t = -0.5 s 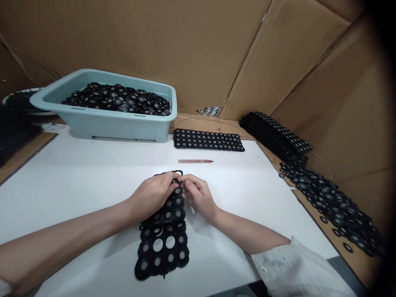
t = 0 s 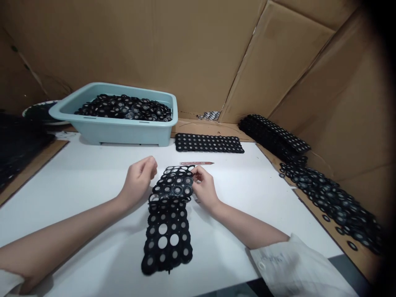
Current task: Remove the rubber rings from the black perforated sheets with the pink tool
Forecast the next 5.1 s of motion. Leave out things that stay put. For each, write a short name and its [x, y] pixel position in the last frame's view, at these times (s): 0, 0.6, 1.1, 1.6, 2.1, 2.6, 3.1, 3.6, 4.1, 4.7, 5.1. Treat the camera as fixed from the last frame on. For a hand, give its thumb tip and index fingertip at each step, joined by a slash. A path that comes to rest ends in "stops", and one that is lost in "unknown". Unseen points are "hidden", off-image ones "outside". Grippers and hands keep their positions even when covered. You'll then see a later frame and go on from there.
black perforated rubber sheet: [170, 211] [189, 186] [195, 182] [151, 182] [152, 180] [157, 183] [159, 185] stops
left hand: [154, 157]/[150, 172] [177, 187]/[177, 182] [176, 200]/[173, 206] unknown
right hand: [189, 179]/[192, 179] [217, 158]/[221, 160] [214, 148]/[222, 151] [195, 184]/[203, 185] [194, 189]/[200, 186] [192, 195]/[202, 185] [188, 203]/[192, 205] [185, 209]/[183, 207] [187, 208]/[185, 211] [187, 207]/[182, 212] [188, 210]/[182, 214]

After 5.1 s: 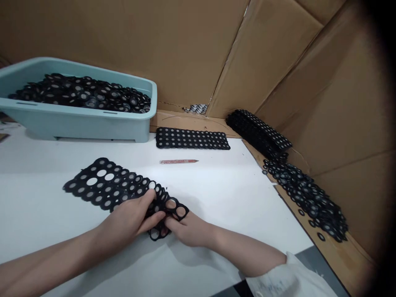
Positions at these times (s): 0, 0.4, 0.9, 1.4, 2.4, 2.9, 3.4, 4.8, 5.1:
black perforated rubber sheet: [131, 188] [136, 199] [137, 184] [134, 186] [133, 192] [141, 206] [137, 194] [142, 191] [142, 195]
left hand: [160, 209]/[152, 210] [133, 170]/[127, 188] [164, 193]/[156, 199] [170, 199]/[160, 203] [165, 194]/[158, 202] [141, 164]/[138, 181] [171, 198]/[164, 203] [157, 194]/[152, 200] [169, 214]/[162, 210]
right hand: [164, 219]/[156, 225] [165, 216]/[155, 213] [168, 200]/[166, 213] [168, 204]/[166, 211] [167, 201]/[165, 202] [171, 198]/[173, 192] [170, 202]/[168, 196] [173, 210]/[177, 188] [172, 209]/[176, 187]

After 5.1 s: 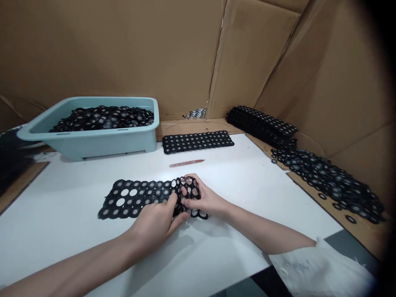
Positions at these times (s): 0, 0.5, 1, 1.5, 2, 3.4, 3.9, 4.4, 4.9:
black perforated rubber sheet: [157, 194] [160, 201] [157, 191] [156, 193] [158, 199] [163, 201] [167, 208] stops
handful of black rubber rings: hidden [159, 180] [160, 182] [162, 183] [163, 185] [160, 183] [163, 190] [165, 188] [169, 194]
left hand: [183, 209]/[177, 207] [155, 176]/[155, 186] [173, 197]/[170, 200] [177, 201]/[172, 202] [169, 181]/[163, 194] [168, 180]/[162, 197] [170, 190]/[166, 190] [175, 188]/[175, 190] [179, 196]/[179, 192]
right hand: [185, 202]/[186, 184] [184, 201]/[186, 184] [186, 204]/[186, 187] [186, 203]/[185, 187] [185, 200]/[187, 187] [184, 195]/[190, 186] [184, 203]/[180, 189] [186, 202]/[181, 190] [183, 206]/[183, 197]

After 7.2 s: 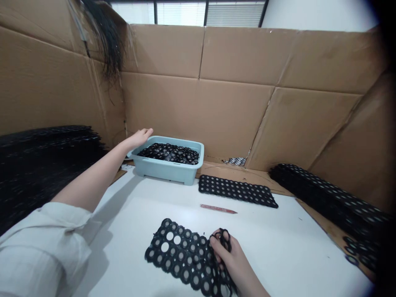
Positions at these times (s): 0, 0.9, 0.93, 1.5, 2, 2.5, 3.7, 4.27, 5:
black perforated rubber sheet: [195, 260] [194, 261] [193, 258] [196, 249] [195, 249] [195, 249] [204, 252] stops
left hand: [152, 130]/[152, 133] [202, 229]/[199, 235] [202, 227]/[200, 233] [200, 160]/[198, 165] [199, 162]/[197, 161] [193, 160]/[193, 151] [219, 231]/[216, 231] [212, 232]/[214, 236] [209, 231]/[212, 236]
right hand: [209, 235]/[214, 244] [212, 235]/[213, 240] [213, 234]/[213, 239] [214, 230]/[217, 236] [214, 231]/[218, 238] [215, 231]/[217, 238] [222, 236]/[218, 232] [222, 239]/[217, 237] [218, 245]/[216, 241]

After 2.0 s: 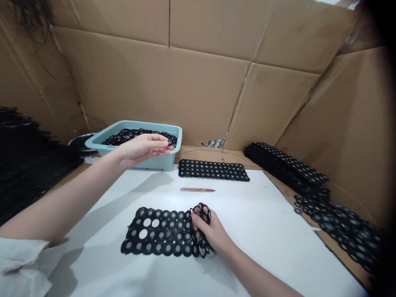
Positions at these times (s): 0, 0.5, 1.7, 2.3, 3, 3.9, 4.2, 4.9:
black perforated rubber sheet: [173, 233] [173, 234] [180, 235] stops
left hand: [172, 146]/[169, 146] [166, 146]/[165, 135] [195, 213]/[193, 213] [189, 215]/[190, 218] [185, 215]/[189, 219] [187, 220]/[188, 218] [188, 221]/[188, 222] [187, 222]/[187, 223]
right hand: [191, 213]/[196, 218] [192, 213]/[195, 218] [198, 216]/[195, 214] [198, 219]/[194, 218] [194, 225]/[192, 222] [193, 219]/[193, 219] [192, 223]/[192, 222] [194, 223]/[191, 223]

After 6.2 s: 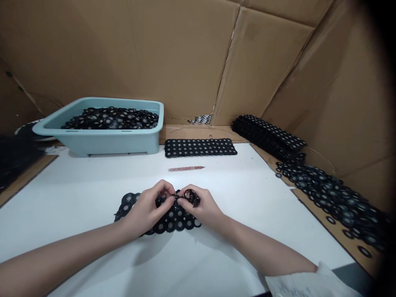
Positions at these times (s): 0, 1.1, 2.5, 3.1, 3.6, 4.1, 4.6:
black perforated rubber sheet: [170, 218] [168, 220] [163, 216] [170, 211] [162, 205] [154, 219] [167, 220]
left hand: [174, 195]/[174, 195] [170, 203]/[180, 205] [122, 124]/[124, 121] [140, 197]/[140, 186] [125, 191]/[122, 187] [112, 183]/[111, 176] [175, 219]/[169, 204]
right hand: [180, 200]/[180, 198] [176, 203]/[183, 204] [186, 188]/[189, 174] [187, 190]/[194, 191] [186, 195]/[193, 193] [172, 213]/[171, 211] [172, 209]/[174, 210]

